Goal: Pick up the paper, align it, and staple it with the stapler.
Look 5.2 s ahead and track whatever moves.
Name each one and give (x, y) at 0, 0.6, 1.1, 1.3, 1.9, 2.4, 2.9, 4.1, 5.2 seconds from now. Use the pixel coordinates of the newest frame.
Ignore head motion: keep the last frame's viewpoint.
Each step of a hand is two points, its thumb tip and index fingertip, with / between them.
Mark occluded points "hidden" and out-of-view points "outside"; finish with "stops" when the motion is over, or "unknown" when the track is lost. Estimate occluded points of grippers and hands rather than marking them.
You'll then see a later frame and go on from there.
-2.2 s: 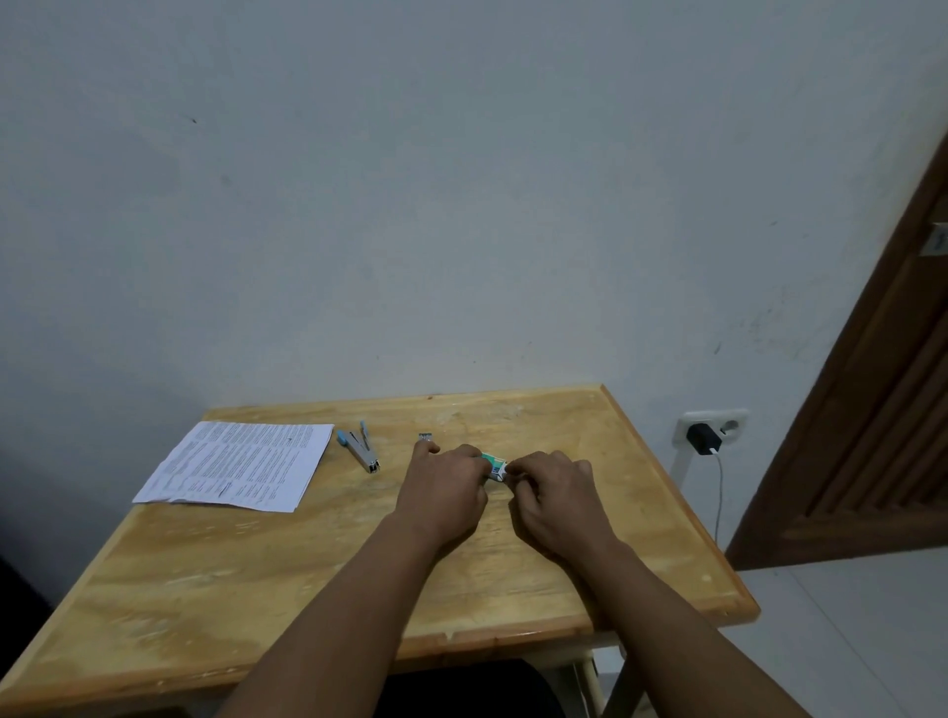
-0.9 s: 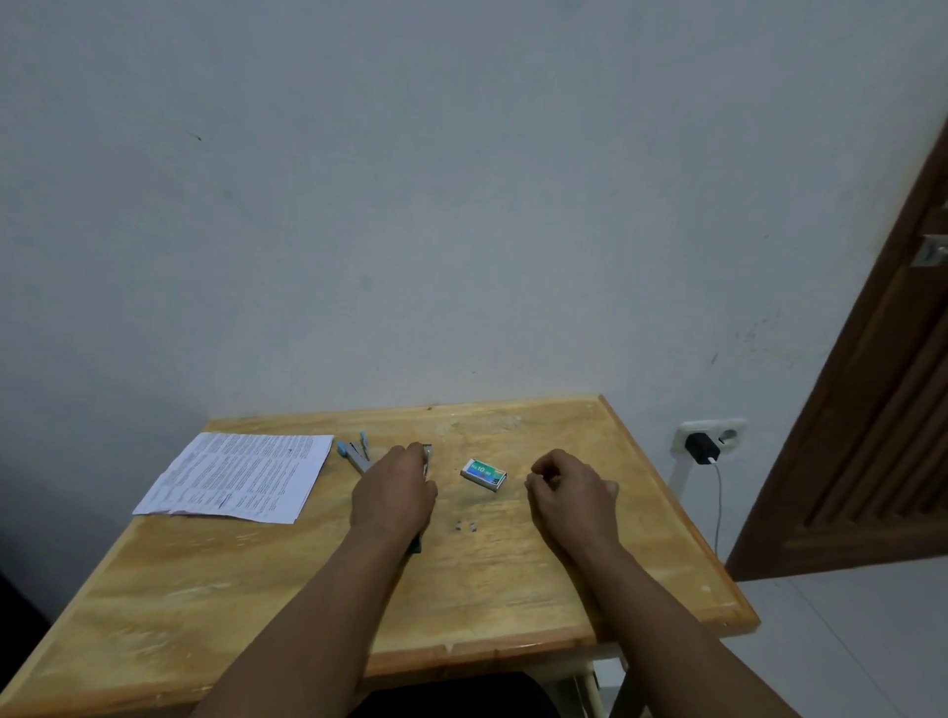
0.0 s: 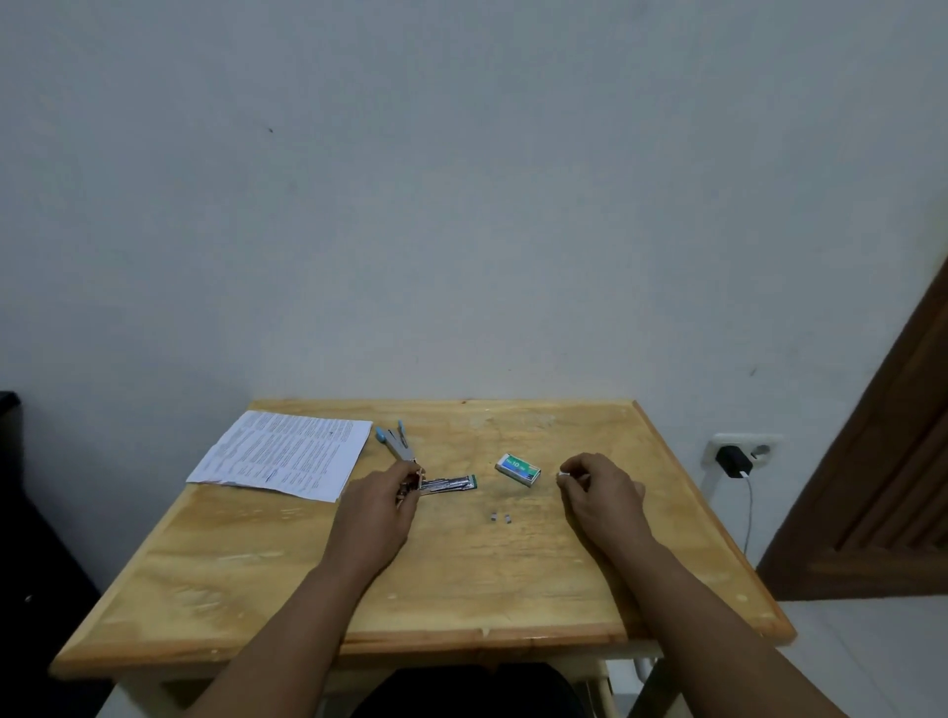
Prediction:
dark green metal stapler: (437, 484) (424, 485) (417, 487) (419, 487) (426, 485) (434, 485) (429, 486) (411, 483) (456, 443)
left hand: (416, 490)/(420, 469) (414, 482)/(416, 470) (415, 481)/(417, 466) (414, 482)/(417, 468) (414, 482)/(418, 469) (413, 485)/(416, 483) (417, 484)/(420, 478) (386, 474)/(376, 451) (453, 464)/(466, 443)
right hand: (563, 472)/(562, 470) (438, 471)/(437, 476) (428, 476)/(424, 480) (423, 484)/(420, 484) (450, 476)/(444, 478) (462, 480)/(462, 472) (427, 462)/(445, 476) (456, 479)/(453, 473) (446, 422)/(447, 433)

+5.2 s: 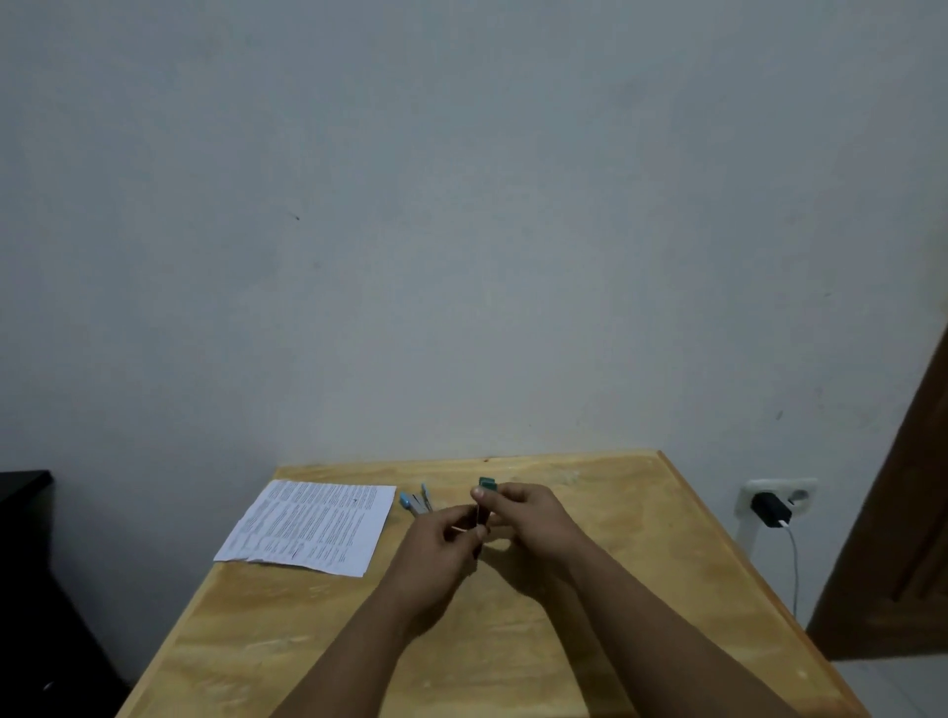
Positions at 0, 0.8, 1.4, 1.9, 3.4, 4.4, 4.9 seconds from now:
printed white paper: (311, 526) (311, 526) (316, 533) (276, 500) (286, 548) (272, 482) (254, 493)
dark green metal stapler: (484, 511) (406, 462) (356, 473) (381, 467) (365, 475) (380, 480) (367, 500)
left hand: (482, 532)/(494, 510) (280, 534)/(228, 532) (295, 546)/(263, 512) (274, 524)/(206, 477) (265, 540)/(263, 536) (244, 513)/(267, 519) (298, 520)/(277, 502)
right hand: (474, 490)/(475, 499) (391, 472)/(413, 478) (357, 503)/(363, 496) (348, 495)/(373, 486) (334, 504)/(342, 468) (344, 491)/(373, 480) (341, 510)/(354, 519)

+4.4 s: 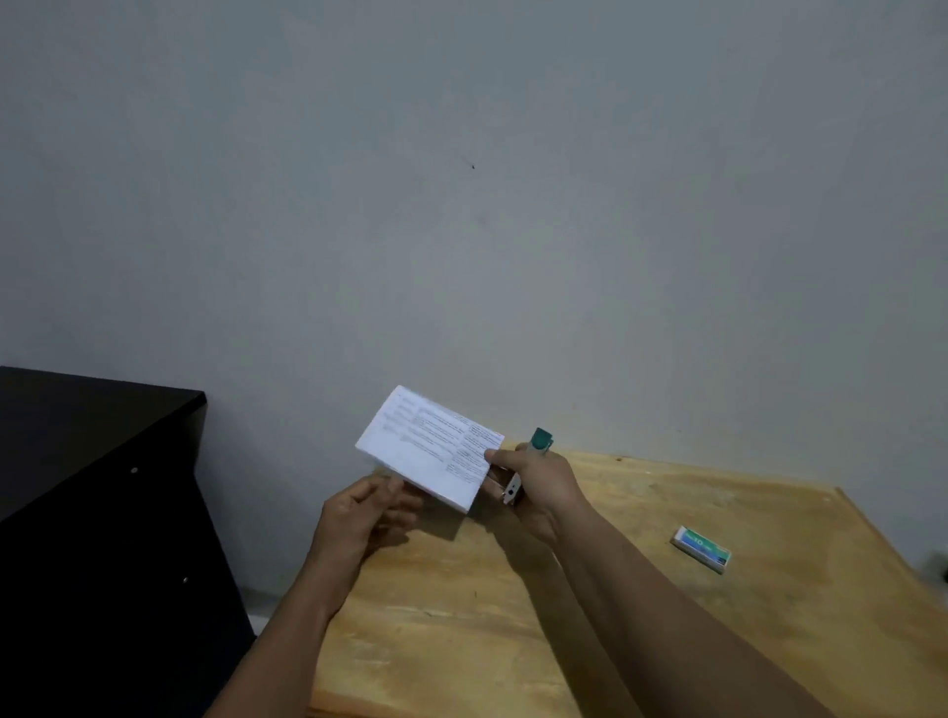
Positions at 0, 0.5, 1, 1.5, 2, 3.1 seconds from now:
printed white paper: (430, 447) (410, 456) (431, 460) (441, 457) (453, 463) (447, 467)
dark green metal stapler: (526, 463) (514, 483) (488, 518) (494, 530) (496, 536) (538, 504)
left hand: (401, 475)/(408, 482) (439, 490)/(420, 466) (454, 497)/(436, 470) (461, 501)/(444, 473) (456, 499)/(448, 470) (442, 496)/(414, 456)
right hand: (485, 467)/(521, 463) (484, 488)/(501, 502) (482, 478)/(458, 514) (479, 491)/(468, 516) (476, 498)/(464, 513) (497, 492)/(497, 518)

